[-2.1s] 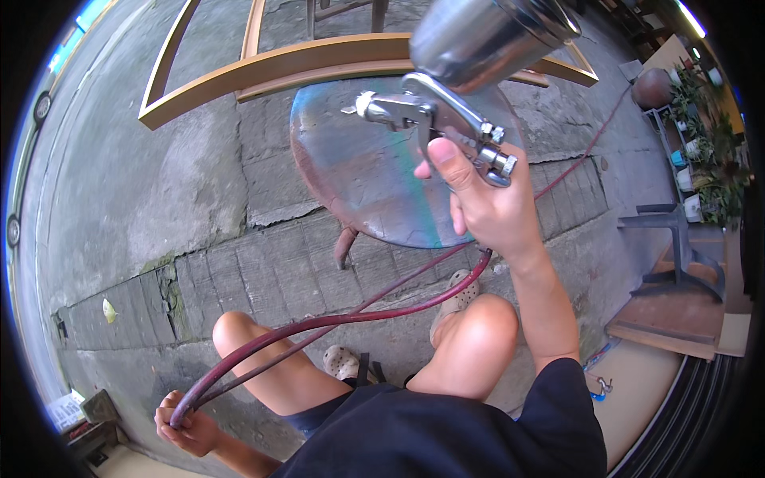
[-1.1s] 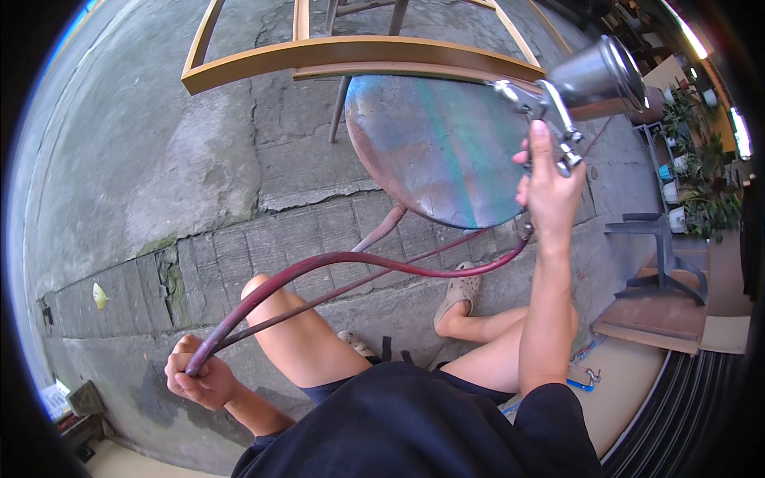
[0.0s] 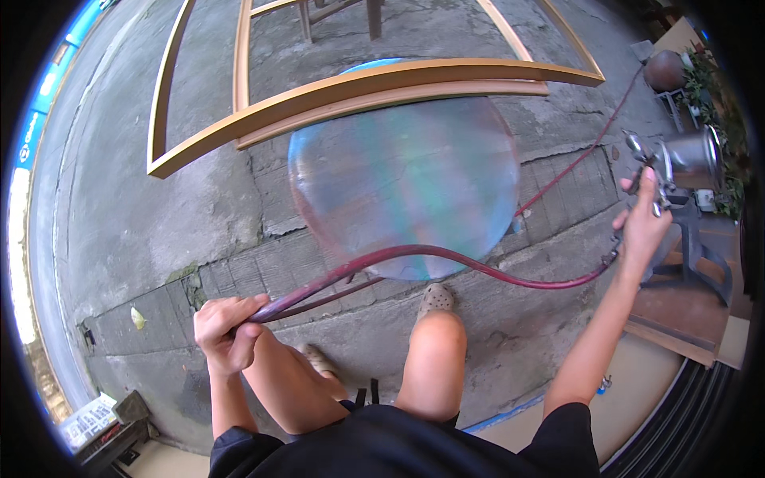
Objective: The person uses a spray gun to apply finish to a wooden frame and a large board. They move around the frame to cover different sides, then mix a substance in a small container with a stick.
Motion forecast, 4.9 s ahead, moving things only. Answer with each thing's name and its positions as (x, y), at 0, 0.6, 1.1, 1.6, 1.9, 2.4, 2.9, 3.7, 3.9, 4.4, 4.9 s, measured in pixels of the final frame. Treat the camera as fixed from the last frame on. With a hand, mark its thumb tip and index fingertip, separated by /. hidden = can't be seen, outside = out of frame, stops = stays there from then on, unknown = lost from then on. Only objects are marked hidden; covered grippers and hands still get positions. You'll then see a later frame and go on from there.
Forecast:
silver spray gun with metal cup: (663, 170) (569, 148) (270, 215) (518, 175) (333, 205) (159, 253) (218, 207) (563, 170) (389, 187) (149, 257) (363, 197)
red air hose: (428, 250) (281, 283) (219, 294) (257, 309) (211, 314) (188, 320) (203, 313) (289, 307) (239, 315) (188, 318) (223, 319)
left hand: (267, 325)/(255, 298) (175, 298)/(188, 290) (160, 313)/(174, 311) (210, 335)/(213, 322) (184, 344)/(190, 330) (179, 362)/(184, 348) (186, 358)/(189, 343) (225, 352)/(230, 338) (194, 346)/(201, 332) (180, 359)/(183, 345) (201, 355)/(207, 340)
right hand: (649, 168)/(636, 171) (548, 157)/(535, 172) (253, 269)/(278, 255) (460, 190)/(472, 204) (310, 233)/(337, 233) (163, 298)/(183, 298) (210, 246)/(231, 248) (515, 164)/(514, 190) (356, 217)/(371, 227) (153, 307)/(171, 304) (313, 218)/(351, 218)

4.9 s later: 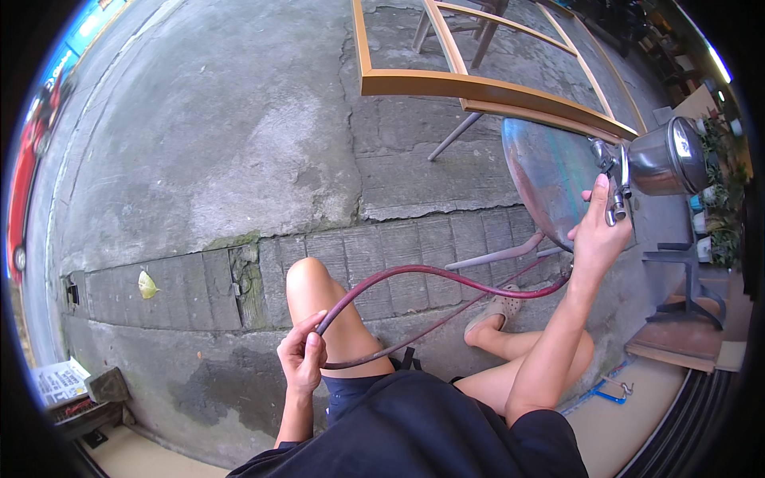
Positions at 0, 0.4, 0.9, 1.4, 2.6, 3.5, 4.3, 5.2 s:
silver spray gun with metal cup: (633, 170) (478, 139) (622, 152) (676, 180) (607, 103) (630, 99) (683, 148) (664, 126)
red air hose: (424, 269) (361, 274) (499, 267) (582, 251) (471, 268) (596, 242) (681, 200) (654, 245)
left hand: (312, 332)/(318, 314) (265, 332)/(272, 316) (357, 313)/(365, 299) (497, 303)/(504, 284) (308, 308)/(320, 302) (401, 324)/(404, 319) (638, 227)/(631, 227) (478, 334)/(485, 322)
right hand: (600, 174)/(591, 186) (443, 214)/(448, 220) (605, 175)/(594, 188) (665, 184)/(657, 193) (606, 124)/(602, 156) (633, 112)/(631, 136) (678, 150)/(676, 166) (666, 136)/(663, 156)

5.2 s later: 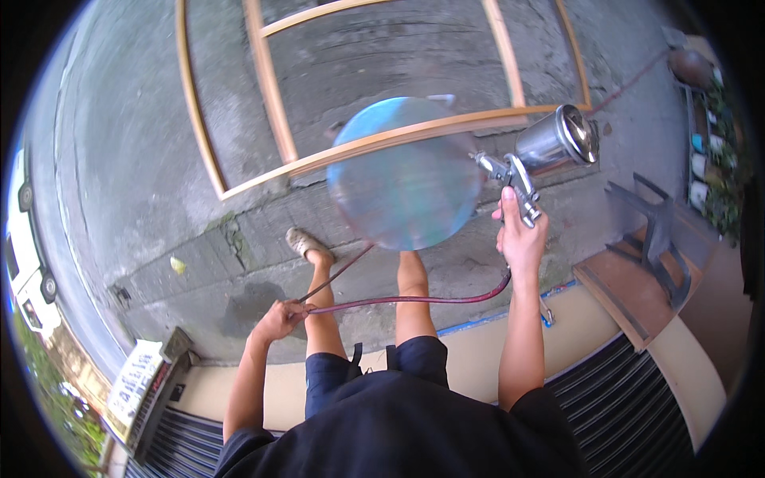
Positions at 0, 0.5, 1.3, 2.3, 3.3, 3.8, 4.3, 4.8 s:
silver spray gun with metal cup: (528, 163) (245, 203) (520, 439) (723, 310) hidden hidden hidden hidden
red air hose: (412, 299) (287, 309) (389, 375) (630, 284) (684, 54) hidden hidden hidden
left hand: (306, 315)/(314, 307) (265, 324)/(271, 316) (315, 318)/(308, 307) (510, 269)/(493, 268) (624, 116)/(612, 127) (616, 16)/(612, 30) outside unknown
right hand: (507, 189)/(499, 204) (245, 246)/(260, 248) (465, 461)/(469, 440) (714, 312)/(709, 304) unknown

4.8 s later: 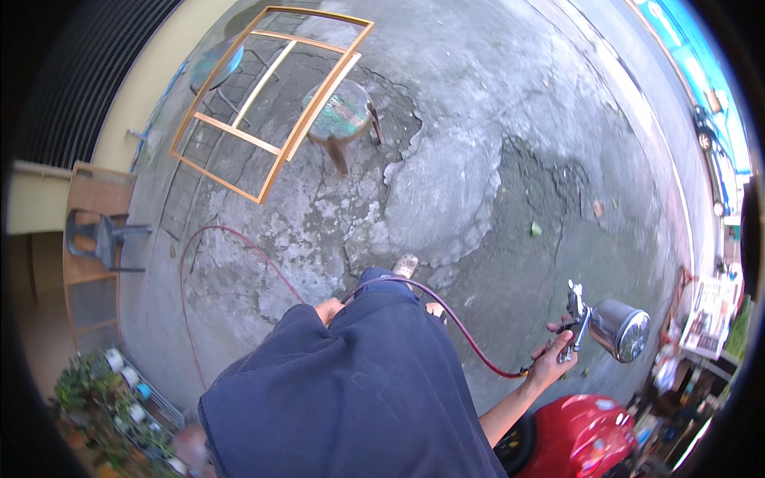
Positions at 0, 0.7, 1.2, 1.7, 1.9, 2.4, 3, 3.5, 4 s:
silver spray gun with metal cup: (594, 325) (640, 70) outside outside outside outside (255, 37) (273, 52) (323, 24)
red air hose: (433, 294) (535, 144) (515, 56) outside outside outside outside outside outside
left hand: (350, 304)/(346, 310) (476, 227)/(471, 238) (490, 138)/(488, 149) (489, 82)/(492, 90) (480, 56)/(485, 63) (434, 23)/(448, 26) outside outside outside
right hand: (570, 329)/(566, 318) (634, 76)/(625, 77) outside outside outside outside (267, 32)/(266, 38) (284, 46)/(284, 50) (331, 10)/(327, 14)

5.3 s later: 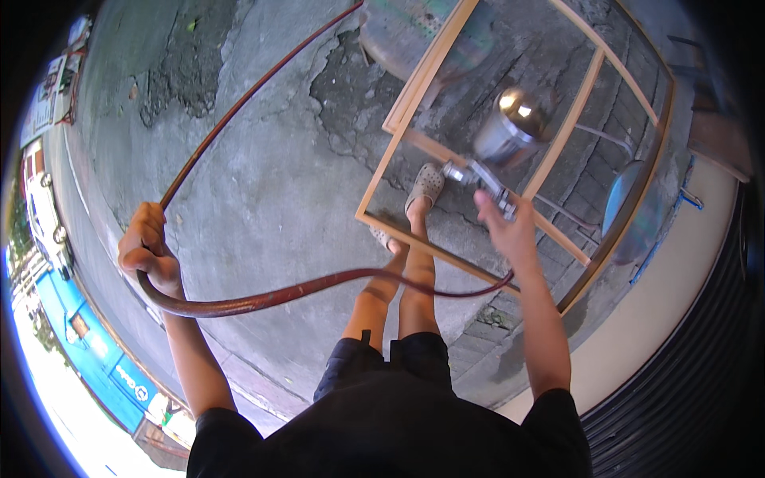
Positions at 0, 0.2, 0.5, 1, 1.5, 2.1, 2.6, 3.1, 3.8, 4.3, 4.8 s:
silver spray gun with metal cup: (494, 158) (536, 80) (567, 4) outside outside (527, 103) (447, 222) (507, 111) outside (640, 4) (592, 297)
red air hose: (335, 278) (368, 187) (430, 48) outside outside (369, 161) (311, 258) (355, 189) outside (437, 22) (341, 180)
left hand: (129, 270)/(152, 250) (125, 214)/(146, 212) (149, 100)/(155, 144) (211, 12)/(198, 80) (192, 49)/(185, 106) (158, 155)/(157, 186) (168, 189)/(162, 201) (153, 178)/(152, 196) (217, 51)/(200, 112) (190, 125)/(196, 154) (228, 125)/(231, 132)
right hand: (478, 197)/(483, 200) (517, 106)/(516, 120) (551, 14)/(550, 34) outside outside (511, 130)/(512, 140) (430, 255)/(437, 256) (489, 141)/(493, 148) outside outside/(603, 9) (550, 298)/(543, 256)

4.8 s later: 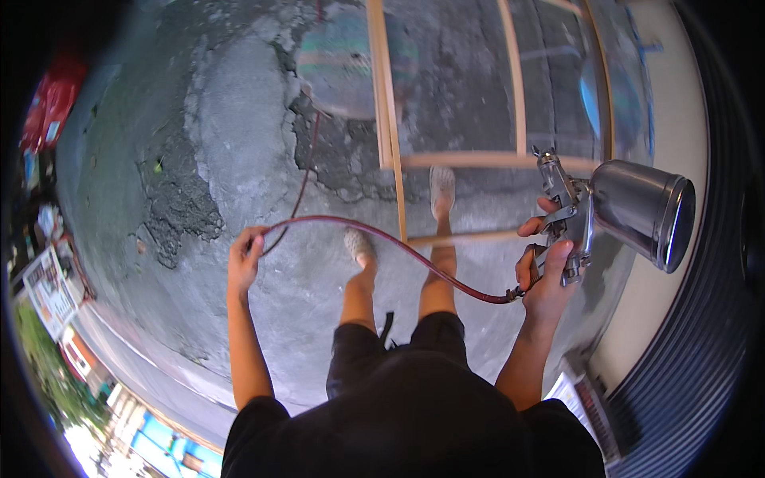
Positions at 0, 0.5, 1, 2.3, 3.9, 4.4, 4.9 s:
silver spray gun with metal cup: (594, 215) (515, 389) (525, 395) (592, 309) (559, 294) (602, 277) (595, 281)
red air hose: (382, 234) (398, 353) (430, 370) (513, 286) (492, 291) (515, 283) (510, 287)
left hand: (263, 237)/(267, 240) (322, 303)/(315, 307) (394, 336)/(387, 332) (467, 261)/(451, 261) (438, 268)/(423, 272) (463, 276)/(451, 276) (453, 274)/(440, 276)
right hand: (563, 235)/(547, 206) (492, 397)/(489, 373) (510, 393)/(509, 380) (585, 306)/(581, 298) (544, 302)/(540, 290) (592, 274)/(584, 268) (587, 280)/(579, 274)

